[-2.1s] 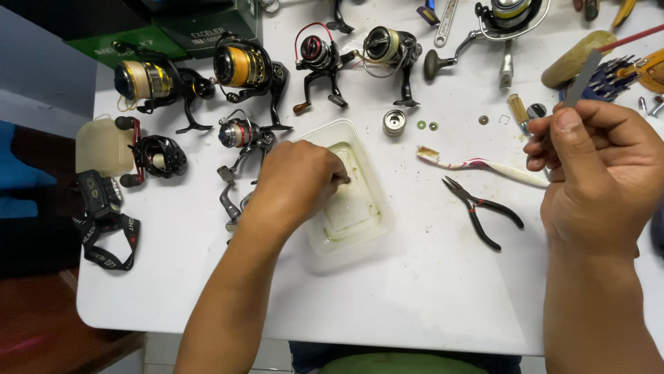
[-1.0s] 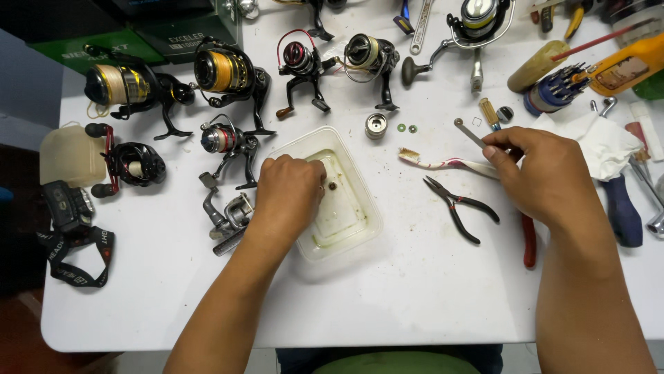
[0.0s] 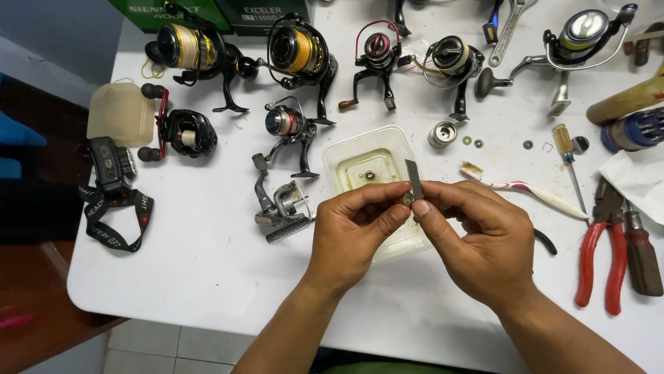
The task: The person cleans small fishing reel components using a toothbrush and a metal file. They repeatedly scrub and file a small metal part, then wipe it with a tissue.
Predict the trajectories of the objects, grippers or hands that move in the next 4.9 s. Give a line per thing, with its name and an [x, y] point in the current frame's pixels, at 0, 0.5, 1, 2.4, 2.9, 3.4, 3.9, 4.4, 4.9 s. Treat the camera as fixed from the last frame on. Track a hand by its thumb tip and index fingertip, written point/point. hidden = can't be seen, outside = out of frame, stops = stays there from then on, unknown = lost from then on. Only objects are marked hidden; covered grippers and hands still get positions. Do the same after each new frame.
flat metal file blade: [414, 181] [396, 182] [396, 190] [400, 200] [405, 199] [404, 203] [408, 210] [411, 209] [404, 215]
small metal ball bearing: [408, 198] [392, 192] [391, 192] [394, 197] [397, 198] [396, 202] [396, 206] stops
left hand: [408, 211]/[406, 187] [393, 196]/[395, 178] [394, 199]/[388, 178] [394, 202]/[392, 193] [397, 203]/[396, 191] [399, 206]/[398, 195] [398, 209]/[404, 199] [393, 209]/[401, 198] [390, 209]/[400, 198]
right hand: [416, 207]/[419, 185] [404, 206]/[408, 183] [405, 212]/[410, 186] [413, 218]/[413, 198] [419, 215]/[420, 197] [422, 216]/[421, 202] [430, 223]/[426, 207] stops

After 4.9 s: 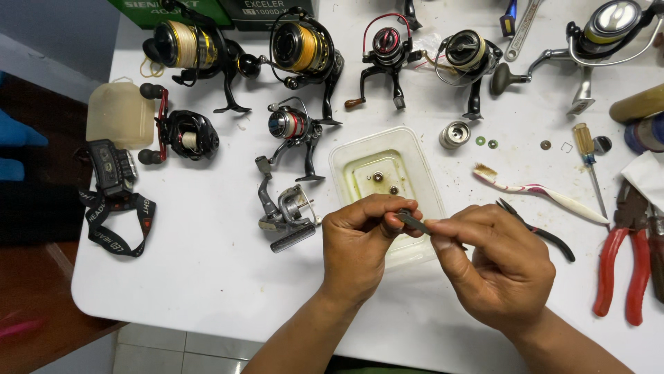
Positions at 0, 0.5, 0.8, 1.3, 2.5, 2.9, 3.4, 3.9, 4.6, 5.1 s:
flat metal file blade: [415, 223] [421, 218] [418, 218] [425, 210] [410, 222] [423, 205] [422, 206] [418, 217] stops
small metal ball bearing: [403, 215] [402, 213] [402, 215] [405, 214] [392, 208] [407, 199] [417, 210] [412, 213] [406, 216] [395, 214]
left hand: [400, 218]/[410, 205] [402, 216]/[403, 200] [405, 216]/[404, 201] [402, 218]/[405, 206] [389, 212]/[390, 202] [398, 206]/[401, 199] [408, 223]/[403, 209] [410, 224]/[412, 211] [404, 222]/[399, 215] [391, 220]/[396, 206]

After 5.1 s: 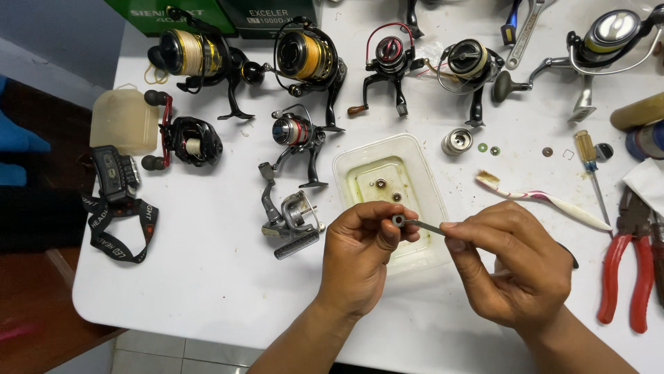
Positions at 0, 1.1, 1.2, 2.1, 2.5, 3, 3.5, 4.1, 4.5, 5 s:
flat metal file blade: [426, 226] [424, 216] [431, 205] [423, 203] [490, 167] outside outside outside outside outside
small metal ball bearing: [398, 220] [413, 214] [416, 217] [409, 220] [417, 211] hidden hidden [615, 187] hidden hidden
stained white tissue: [647, 185] [647, 185] [647, 185] [647, 185] [647, 185] hidden hidden hidden outside outside
left hand: [395, 226]/[400, 212] [408, 224]/[408, 211] [412, 226]/[410, 217] [407, 228]/[401, 219] [408, 220]/[408, 208] [514, 152]/[527, 148] [498, 157]/[509, 156] [618, 186]/[607, 164] outside outside
right hand: [453, 234]/[451, 224] [447, 226]/[449, 218] [450, 224]/[449, 216] [441, 217]/[443, 207] [499, 192]/[516, 178] outside outside outside outside [661, 227]/outside

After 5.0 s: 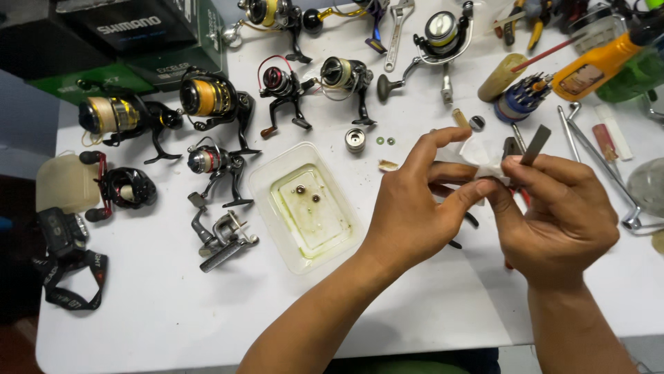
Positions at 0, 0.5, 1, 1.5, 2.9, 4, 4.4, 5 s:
flat metal file blade: [535, 145] [521, 138] [520, 131] [537, 123] [566, 127] hidden hidden [310, 189]
small metal ball bearing: hidden hidden hidden [484, 159] hidden [407, 139] stops
small metal ball bearing: [300, 190] [300, 190] [300, 190] [300, 190] [300, 190] [308, 183] [311, 180] [300, 197]
stained white tissue: [482, 159] [470, 163] [474, 159] [487, 156] [518, 149] [469, 158] stops
left hand: [481, 183]/[466, 130] [462, 179]/[452, 138] [477, 184]/[470, 128] [479, 157]/[463, 108] [495, 153]/[502, 131] [277, 198]/[284, 193] [310, 186]/[307, 176] [292, 204]/[293, 192]
right hand: [485, 175]/[513, 165] [471, 179]/[501, 158] [470, 184]/[502, 153] [490, 168]/[520, 141] [523, 162]/[560, 143] unknown

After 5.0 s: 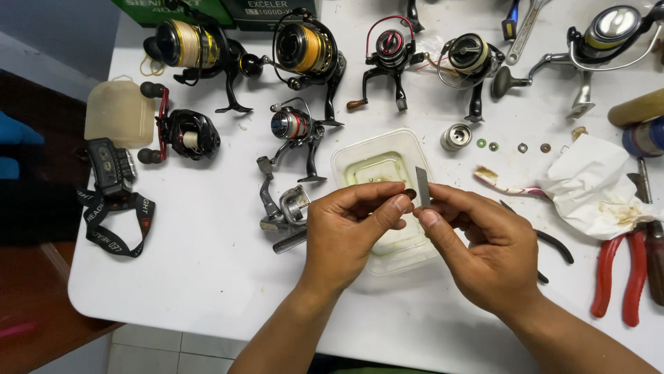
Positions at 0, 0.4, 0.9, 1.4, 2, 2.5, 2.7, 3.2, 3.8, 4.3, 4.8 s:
flat metal file blade: [423, 188] [427, 190] [427, 196] [426, 202] [421, 211] [423, 208] [427, 208] [421, 213] [420, 220] [426, 228] [424, 232]
small metal ball bearing: [410, 194] [419, 199] [416, 206] [416, 214] [413, 222] [415, 221] [419, 221] [416, 223] [410, 222] stops
left hand: [405, 203]/[402, 187] [418, 210]/[414, 188] [417, 214]/[409, 197] [417, 222]/[412, 212] [418, 225]/[413, 220] [420, 230]/[410, 220] [423, 231]/[414, 221] [421, 231]/[413, 225] [418, 232]/[406, 227] [413, 228]/[405, 229] [415, 236]/[401, 230]
right hand: [423, 220]/[431, 188] [425, 222]/[434, 189] [426, 229]/[432, 197] [427, 231]/[429, 204] [430, 240]/[427, 210] [430, 240]/[432, 207] [431, 242]/[433, 209] [435, 238]/[433, 210] [432, 243]/[432, 215] [433, 251]/[436, 223] [442, 251]/[441, 226]

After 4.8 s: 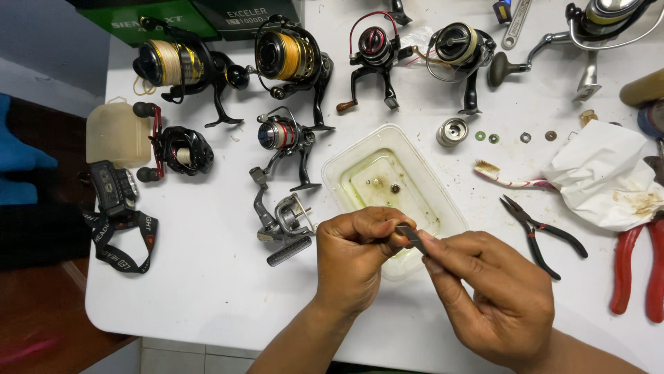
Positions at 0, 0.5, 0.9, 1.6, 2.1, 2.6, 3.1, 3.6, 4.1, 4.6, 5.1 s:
flat metal file blade: [413, 238] [420, 238] [417, 240] [430, 231] [418, 236] [421, 233] [414, 238] [412, 241] [433, 227] [434, 218] [435, 226]
small metal ball bearing: [403, 229] [404, 230] [406, 232] [403, 230] [403, 236] [409, 236] [406, 236] [407, 236] [418, 230] [427, 225] [429, 231]
left hand: [408, 240]/[392, 235] [409, 240]/[395, 233] [410, 242]/[397, 233] [402, 236]/[402, 220] [404, 236]/[405, 224] [406, 236]/[408, 225] [405, 238]/[408, 228] [405, 238]/[411, 228] [413, 229]/[406, 223] [416, 228]/[417, 224] [426, 246]/[419, 218]
right hand: [433, 256]/[429, 231] [438, 255]/[433, 232] [445, 256]/[436, 236] [450, 249]/[445, 222] [445, 254]/[435, 231] [445, 255]/[437, 235] [443, 258]/[430, 242] [446, 257]/[439, 242] [454, 247]/[454, 229] [446, 237]/[452, 220] [448, 245]/[455, 223]

